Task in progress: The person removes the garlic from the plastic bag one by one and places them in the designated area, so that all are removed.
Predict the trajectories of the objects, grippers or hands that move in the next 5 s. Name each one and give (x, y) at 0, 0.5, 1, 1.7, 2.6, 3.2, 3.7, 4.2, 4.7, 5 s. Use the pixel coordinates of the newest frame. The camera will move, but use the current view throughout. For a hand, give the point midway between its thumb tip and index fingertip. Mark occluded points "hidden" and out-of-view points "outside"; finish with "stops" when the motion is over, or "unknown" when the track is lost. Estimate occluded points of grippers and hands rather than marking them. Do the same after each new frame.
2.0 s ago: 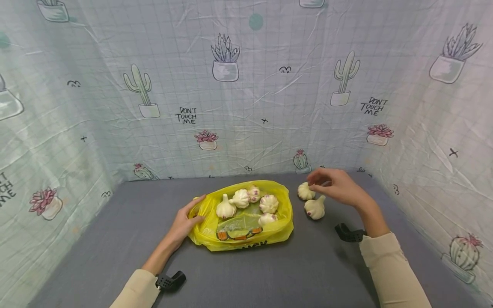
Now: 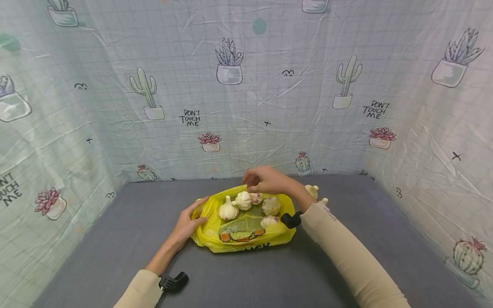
white garlic bulb: (229, 210) (229, 210) (229, 210) (229, 212) (224, 210) (224, 207) (233, 206) (245, 207) (258, 206) (261, 206)
right hand: (244, 189) (229, 192) (223, 197) (222, 204) (220, 199) (223, 196) (233, 195) (248, 198) (260, 198) (265, 197)

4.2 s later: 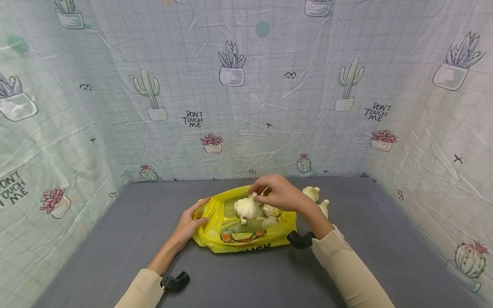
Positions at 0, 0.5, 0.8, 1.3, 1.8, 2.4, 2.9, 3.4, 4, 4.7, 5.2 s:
white garlic bulb: (246, 208) (259, 207) (263, 206) (274, 200) (288, 192) (298, 187) (306, 182) (317, 179) (327, 177) (333, 179) (334, 184)
right hand: (249, 198) (262, 199) (267, 198) (280, 191) (293, 183) (304, 179) (314, 174) (325, 170) (335, 168) (341, 171) (341, 175)

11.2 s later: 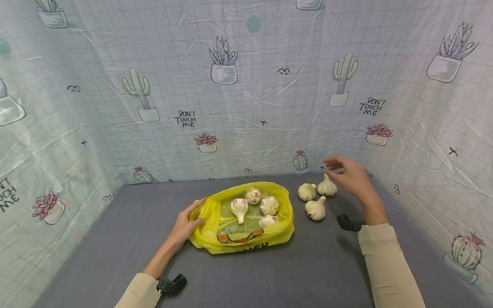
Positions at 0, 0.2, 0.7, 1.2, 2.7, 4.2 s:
right hand: (324, 168) (321, 166) (309, 168) (291, 173) (236, 196) (232, 209)

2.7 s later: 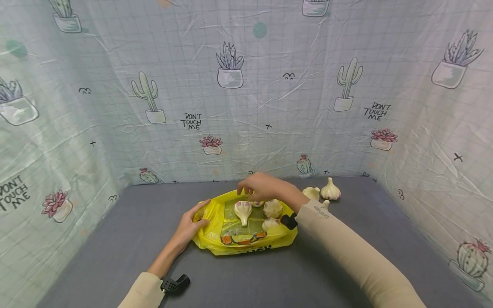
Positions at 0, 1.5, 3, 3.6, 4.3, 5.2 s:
white garlic bulb with purple marks: (243, 210) (240, 212) (239, 201) (244, 197) (255, 199) (272, 202)
right hand: (240, 198) (236, 211) (235, 205) (237, 203) (247, 202) (263, 203)

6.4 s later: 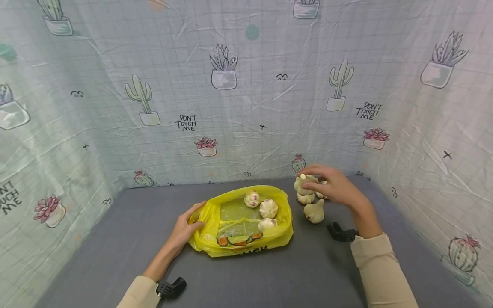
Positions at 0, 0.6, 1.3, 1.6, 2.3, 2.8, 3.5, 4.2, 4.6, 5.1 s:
white garlic bulb with purple marks: (306, 185) (321, 182) (332, 183) (335, 187) (336, 196) (335, 203) stops
right hand: (299, 180) (315, 178) (329, 177) (332, 181) (334, 191) (332, 198) stops

